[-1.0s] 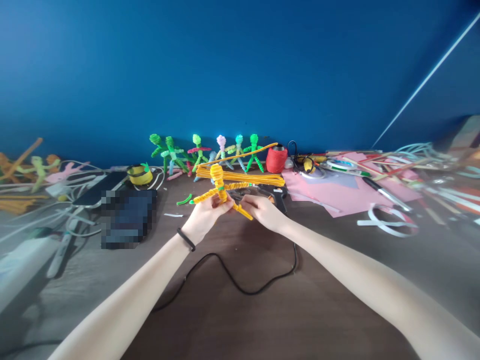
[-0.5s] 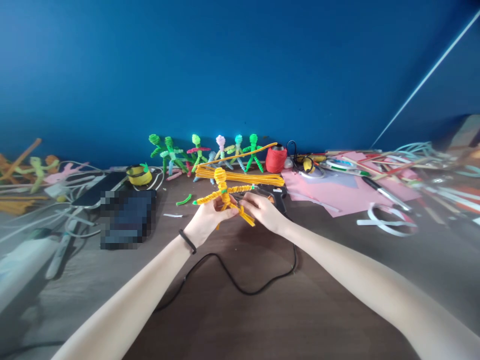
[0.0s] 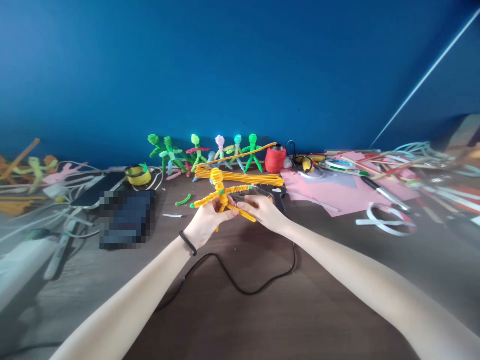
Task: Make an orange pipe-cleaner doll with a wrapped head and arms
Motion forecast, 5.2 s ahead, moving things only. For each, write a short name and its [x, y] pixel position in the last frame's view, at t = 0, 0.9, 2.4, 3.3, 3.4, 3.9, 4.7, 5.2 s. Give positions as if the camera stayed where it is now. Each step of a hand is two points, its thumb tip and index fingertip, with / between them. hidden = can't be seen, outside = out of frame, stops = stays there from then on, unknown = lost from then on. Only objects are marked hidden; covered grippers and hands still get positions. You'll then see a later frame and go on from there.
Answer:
orange pipe-cleaner doll: [221, 194] [212, 191] [214, 193] [220, 191] [216, 190] [212, 189] [214, 190] [208, 188]
left hand: [239, 211]/[233, 205] [227, 203]/[224, 202] [225, 202]/[222, 202] [236, 208]/[229, 206] [235, 206]/[227, 203] [232, 204]/[221, 201] [233, 206]/[223, 201] [230, 202]/[219, 200]
right hand: [237, 205]/[254, 212] [237, 214]/[235, 218] [233, 220]/[236, 226] [242, 205]/[250, 216] [243, 207]/[248, 218] [238, 212]/[243, 223] [241, 203]/[244, 212] [231, 221]/[232, 228]

